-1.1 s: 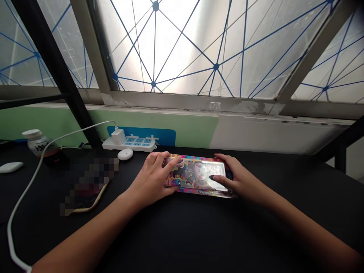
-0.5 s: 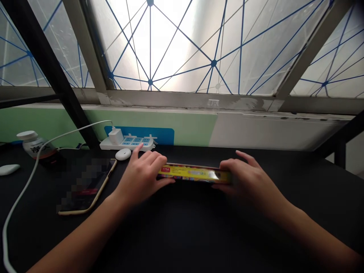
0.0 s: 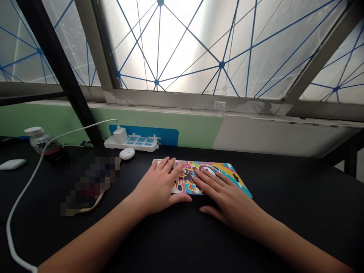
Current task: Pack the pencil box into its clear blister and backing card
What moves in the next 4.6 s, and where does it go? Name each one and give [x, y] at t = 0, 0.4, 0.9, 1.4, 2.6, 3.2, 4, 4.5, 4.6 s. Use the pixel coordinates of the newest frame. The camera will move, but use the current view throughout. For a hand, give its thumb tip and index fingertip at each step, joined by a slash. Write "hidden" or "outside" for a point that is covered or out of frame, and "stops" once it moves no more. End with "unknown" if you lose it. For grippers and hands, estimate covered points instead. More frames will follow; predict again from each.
colorful cartoon pencil box: [189, 179] [183, 181] [182, 176] [169, 171] [184, 168] [184, 167] [185, 167] stops
clear plastic blister: [192, 179] [185, 181] [186, 176] [173, 172] [187, 168] stops
printed cartoon backing card: [199, 178] [220, 179] [232, 183] [239, 180] [198, 211] [195, 210] stops
left hand: [192, 199]/[184, 164] [190, 197]/[181, 163] [180, 184]/[177, 163] [178, 177]/[176, 160] [188, 170]/[186, 157] [186, 170]/[186, 158] [175, 158]/[173, 155] [177, 160]/[174, 155] [177, 160]/[173, 152]
right hand: [202, 205]/[192, 178] [231, 197]/[219, 181] [211, 203]/[200, 178] [211, 186]/[196, 173] [159, 218]/[151, 203] [161, 219]/[153, 209] [201, 166]/[202, 160] [200, 171]/[203, 160] [201, 172]/[204, 159]

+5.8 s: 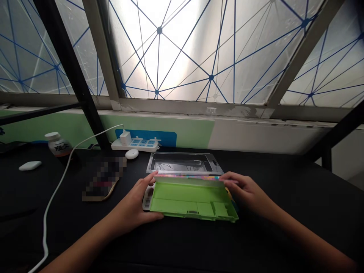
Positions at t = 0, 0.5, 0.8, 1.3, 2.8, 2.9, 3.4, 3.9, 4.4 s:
colorful cartoon pencil box: [192, 201] [193, 202] [192, 195] [191, 195] [187, 193] [188, 193] [189, 191] [185, 153] [181, 163]
left hand: [158, 213]/[156, 172] [159, 203]/[157, 181] [157, 195]/[158, 181] [158, 194]/[155, 182] [156, 202]/[155, 176] [156, 205]/[155, 176] [147, 195]/[151, 170] [171, 160]/[158, 140] [170, 168]/[161, 154]
right hand: [221, 184]/[219, 186] [234, 194]/[222, 188] [225, 207]/[220, 187] [217, 184]/[219, 183] [227, 250]/[212, 209] [232, 243]/[215, 185] [222, 201]/[218, 178] [211, 165]/[210, 151] [201, 176]/[199, 161]

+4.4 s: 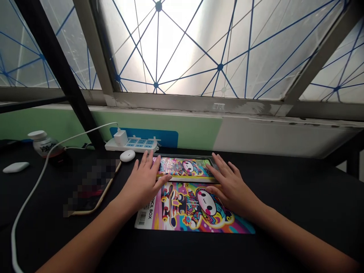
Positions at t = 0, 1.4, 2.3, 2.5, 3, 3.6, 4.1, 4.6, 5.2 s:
colorful cartoon pencil box: [184, 168] [167, 173] [167, 179] [169, 180] [190, 188] [190, 190] hidden hidden [191, 180]
clear plastic blister: [186, 169] [171, 175] [171, 180] [173, 182] [196, 189] [190, 190] hidden hidden [194, 182]
printed cartoon backing card: [192, 207] [241, 206] [260, 191] [251, 195] [245, 198] [229, 193] [195, 192] [202, 185] [195, 193]
left hand: [170, 174]/[161, 157] [173, 173]/[169, 166] [178, 178]/[174, 163] [180, 179]/[176, 164] [177, 159]/[180, 157] [153, 146]/[166, 149] [173, 164]/[173, 157] [180, 173]/[178, 160] [185, 189]/[179, 173]
right hand: [207, 185]/[204, 166] [221, 178]/[230, 185] [229, 171]/[234, 175] [223, 173]/[228, 176] [221, 176]/[225, 179] [205, 182]/[205, 169] [179, 175]/[180, 161] [221, 176]/[226, 172] [224, 199]/[217, 194]

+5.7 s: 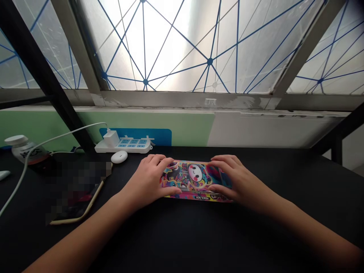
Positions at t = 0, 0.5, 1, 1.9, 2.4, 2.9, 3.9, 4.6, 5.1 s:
colorful cartoon pencil box: [185, 177] [186, 177] [182, 178] [177, 179] [177, 175] [171, 173] [177, 171] stops
clear plastic blister: [189, 179] [190, 178] [186, 179] [179, 181] [180, 175] [173, 174] stops
printed cartoon backing card: [191, 187] [190, 171] [181, 178] [209, 178] [232, 180] [234, 181] [184, 212] [180, 210] [176, 214]
left hand: [179, 190]/[174, 162] [175, 180]/[177, 159] [177, 195]/[174, 180] [181, 197]/[174, 162] [172, 182]/[168, 160] [167, 179]/[165, 159] [171, 173]/[168, 159] stops
right hand: [211, 187]/[207, 166] [213, 183]/[211, 168] [206, 190]/[198, 180] [214, 195]/[207, 176] [215, 191]/[204, 178] [201, 187]/[188, 174] [146, 225]/[135, 210] [143, 220]/[140, 214] [179, 173]/[180, 173]

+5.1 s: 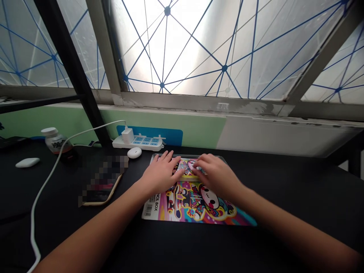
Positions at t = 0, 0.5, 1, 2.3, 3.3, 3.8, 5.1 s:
colorful cartoon pencil box: [188, 168] [189, 168] [186, 167] [204, 206] [194, 209] [198, 209] [197, 202]
left hand: [185, 170]/[180, 158] [185, 170]/[181, 158] [176, 165]/[173, 149] [160, 224]/[158, 171] [162, 200]/[154, 202] [161, 230]/[159, 176] [139, 187]/[153, 176]
right hand: [192, 171]/[192, 171] [202, 174]/[201, 162] [203, 171]/[204, 160] [235, 174]/[234, 176] [213, 203]/[211, 192] [188, 200]/[195, 194] [244, 212]/[236, 201]

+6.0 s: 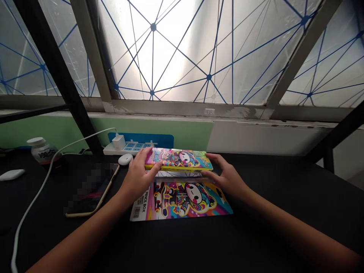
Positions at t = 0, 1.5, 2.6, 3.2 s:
colorful cartoon pencil box: [179, 159] [168, 171] [163, 182] [164, 189]
clear plastic blister: [179, 171] [170, 171] [165, 183] [166, 189]
printed cartoon backing card: [182, 200] [198, 208] [237, 194] [239, 193]
left hand: [160, 163]/[154, 149] [176, 179]/[175, 165] [177, 180]/[173, 173] [181, 188]/[182, 172]
right hand: [203, 172]/[205, 156] [201, 219]/[196, 207] [219, 177]/[227, 184] [210, 177]/[213, 179]

